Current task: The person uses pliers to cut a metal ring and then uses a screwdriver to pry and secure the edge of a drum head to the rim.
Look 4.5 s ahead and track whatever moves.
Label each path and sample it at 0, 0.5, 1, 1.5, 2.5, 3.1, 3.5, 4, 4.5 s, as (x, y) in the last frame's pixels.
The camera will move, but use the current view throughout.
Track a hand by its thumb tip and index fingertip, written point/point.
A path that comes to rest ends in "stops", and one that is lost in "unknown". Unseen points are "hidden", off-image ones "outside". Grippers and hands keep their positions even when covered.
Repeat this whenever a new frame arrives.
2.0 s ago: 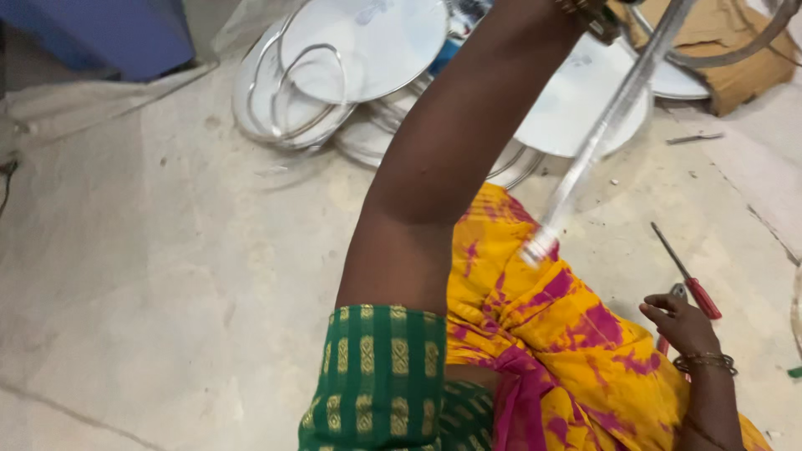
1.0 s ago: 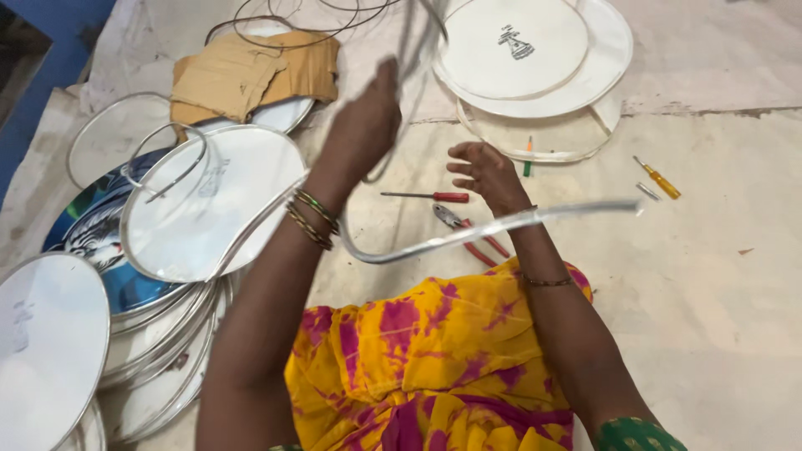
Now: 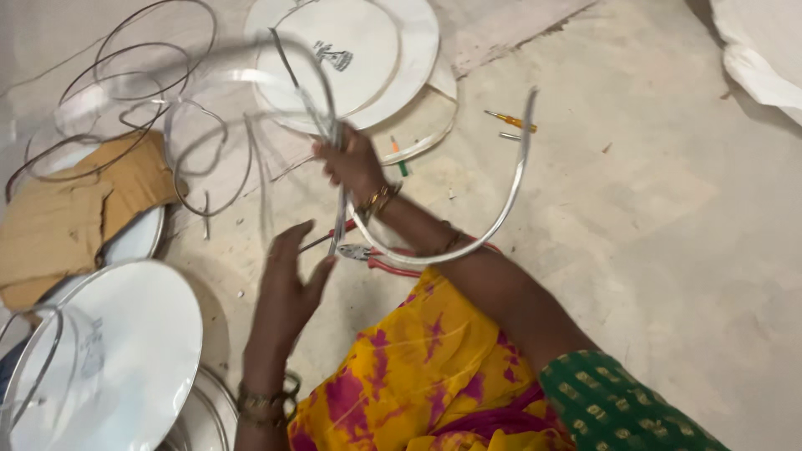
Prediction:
bunch of bent metal rim strips: (341, 163) (605, 13) (565, 88) (550, 76) stops
coiled metal rim strip: (30, 357) (30, 357) (30, 357) (30, 357) (30, 357) (89, 353) (155, 213) (621, 112) (621, 112)
red-handled pliers: (376, 258) (376, 258) (376, 258) (376, 258) (376, 258) (376, 258) (376, 258) (376, 258) (361, 236)
left hand: (333, 263)/(307, 227) (167, 357)/(135, 340) (199, 360)/(157, 339) (264, 340)/(220, 322) (119, 377)/(73, 387) (121, 384)/(126, 378) (155, 232)/(161, 217) (273, 232)/(226, 213) (192, 387)/(209, 385)
right hand: (316, 144)/(322, 137) outside (557, 83)/(563, 77) (369, 162)/(363, 142) (411, 250)/(408, 218) (411, 264)/(403, 226) (393, 261)/(383, 226) (388, 240)/(384, 211) (395, 229)/(405, 211)

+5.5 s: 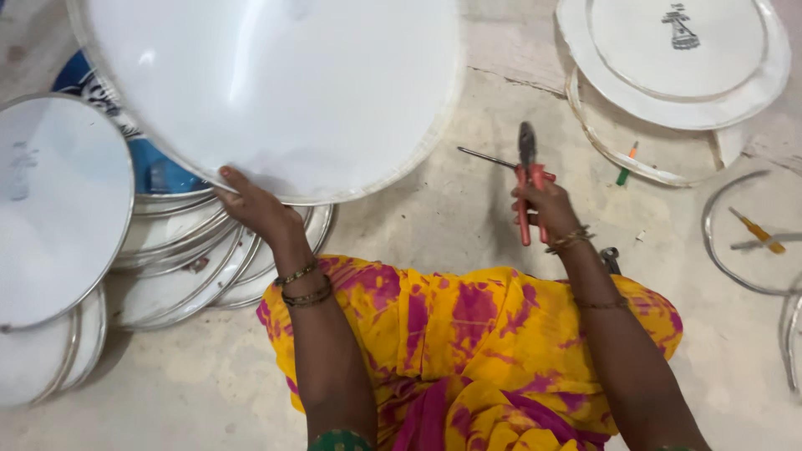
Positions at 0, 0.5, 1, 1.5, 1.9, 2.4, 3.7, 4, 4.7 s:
white drum head with metal rim: (266, 63) (459, 105) (477, 104) (480, 109) (450, 107) (411, 85) (430, 92) (426, 89) (392, 77)
red-handled pliers: (529, 182) (573, 168) (633, 148) (648, 153) (652, 148) (659, 144) (633, 159) (639, 165) (636, 167)
left hand: (228, 172)/(229, 168) (294, 161)/(301, 150) (283, 154)/(311, 139) (276, 152)/(305, 134) (272, 158)/(295, 137) (260, 160)/(287, 138) (282, 177)/(297, 154) (399, 243)/(401, 229) (464, 266)/(465, 268)
right hand: (523, 188)/(519, 181) (598, 158)/(576, 143) (619, 165)/(619, 150) (624, 165)/(631, 161) (617, 177)/(626, 155) (604, 172)/(599, 149) (597, 166)/(597, 151) (609, 167)/(608, 151) (601, 167)/(593, 155)

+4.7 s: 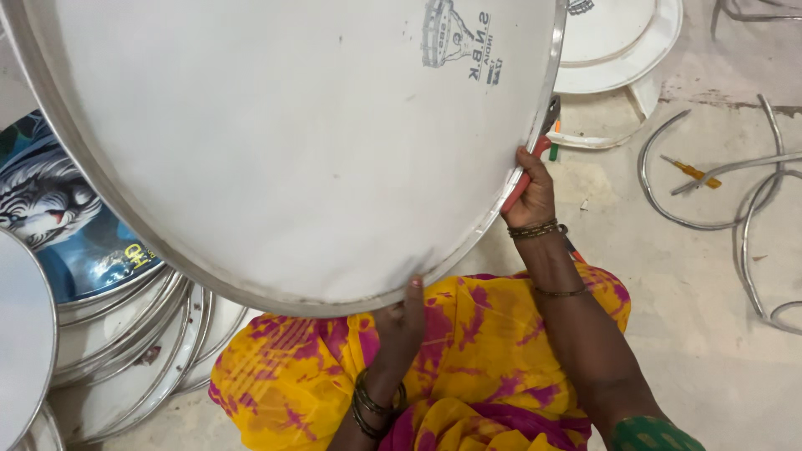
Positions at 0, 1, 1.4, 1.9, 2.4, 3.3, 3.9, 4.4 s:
white drum head with metal rim: (294, 113) (363, 117) (267, 110) (382, 148) (351, 79) (198, 108) (191, 156) (215, 161)
red-handled pliers: (539, 150) (553, 141) (595, 114) outside (618, 8) (449, 187) (437, 221) (439, 214)
left hand: (412, 280)/(414, 282) (241, 251)/(230, 232) (144, 239)/(130, 224) (221, 152)/(211, 119) (161, 194)/(30, 171) (138, 229)/(147, 212) (109, 261)/(126, 232) (116, 249)/(140, 223)
right hand: (521, 151)/(513, 140) (535, 141)/(530, 123) (544, 134)/(559, 103) (490, 24)/outside (559, 8)/(577, 4) (436, 198)/(428, 195) (444, 256)/(423, 247) (445, 246)/(420, 227)

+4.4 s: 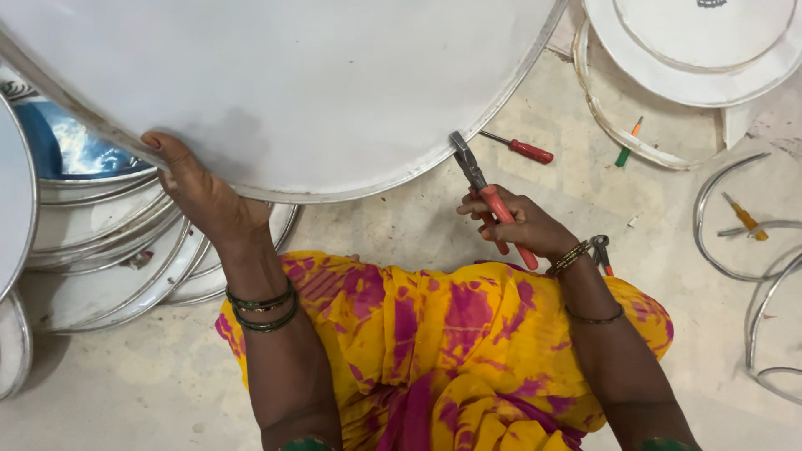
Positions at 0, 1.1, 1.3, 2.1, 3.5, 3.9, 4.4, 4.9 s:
white drum head with metal rim: (276, 69) (284, 66) (339, 65) (631, 223) (545, 88) (535, 12) (641, 165) outside
red-handled pliers: (491, 198) (469, 192) (470, 191) hidden (593, 266) (675, 201) (608, 183) (557, 169)
left hand: (146, 144)/(171, 118) (174, 142)/(204, 158) (174, 87)/(194, 115) (619, 309)/(635, 293) (429, 141)/(420, 153) (357, 23)/(361, 21) (675, 249)/(715, 234) (352, 76)/(331, 73)
right hand: (490, 233)/(465, 205) (459, 221)/(457, 208) (460, 213)/(461, 212) (479, 199)/(474, 195) (556, 305)/(553, 260) (635, 229)/(637, 218) (555, 171)/(562, 183) (538, 185)/(551, 193)

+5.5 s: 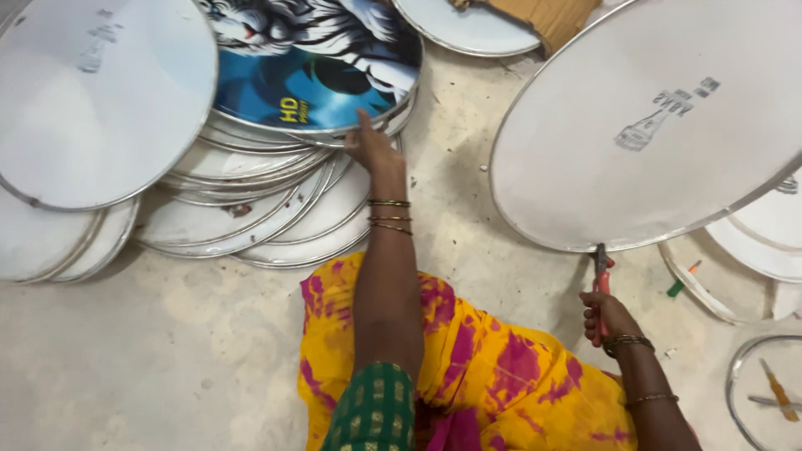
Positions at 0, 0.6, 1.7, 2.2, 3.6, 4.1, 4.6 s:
white drum head with metal rim: (652, 119) (648, 120) (619, 135) (627, 132) (623, 123) (666, 87) (592, 80)
red-handled pliers: (600, 288) (600, 287) (592, 292) (599, 285) (605, 281) (603, 272) (585, 280)
blue tiger-print drum head: (313, 48) (275, 38) outside (383, 7) (304, 31) (335, 69) (335, 69)
left hand: (360, 110)/(360, 119) (317, 88)/(321, 100) (236, 156)/(268, 117) (254, 145)/(284, 125) (282, 124)/(294, 92) (488, 153)/(441, 111) (417, 117)/(415, 113)
right hand: (584, 295)/(591, 305) (583, 294)/(590, 303) (575, 296)/(580, 307) (582, 293)/(583, 303) (586, 289)/(589, 299) (583, 280)/(593, 295) (568, 295)/(572, 295)

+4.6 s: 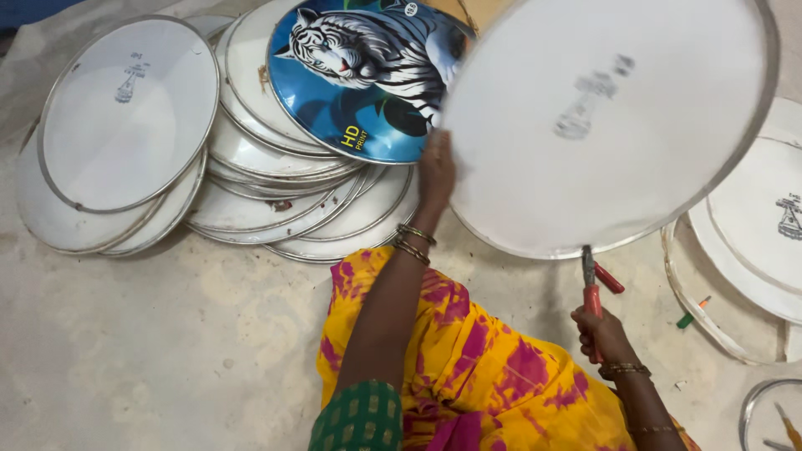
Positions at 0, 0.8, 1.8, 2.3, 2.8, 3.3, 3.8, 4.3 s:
white drum head with metal rim: (604, 113) (540, 94) (519, 68) (581, 135) outside (580, 92) (623, 176) (685, 157)
red-handled pliers: (591, 301) (583, 296) (596, 270) (608, 300) (589, 286) (576, 276) (570, 326) (569, 285)
left hand: (444, 134)/(442, 131) (384, 130)/(399, 125) (375, 91)/(389, 94) (412, 147)/(413, 145) (584, 331)/(631, 324) (491, 117)/(491, 78) (465, 225)/(463, 214) (561, 234)/(586, 187)
right hand: (575, 313)/(578, 315) (559, 317)/(567, 303) (568, 304)/(573, 289) (571, 337)/(581, 289) (543, 273)/(544, 278) (555, 292)/(556, 294) (552, 366)/(561, 320) (547, 305)/(547, 300)

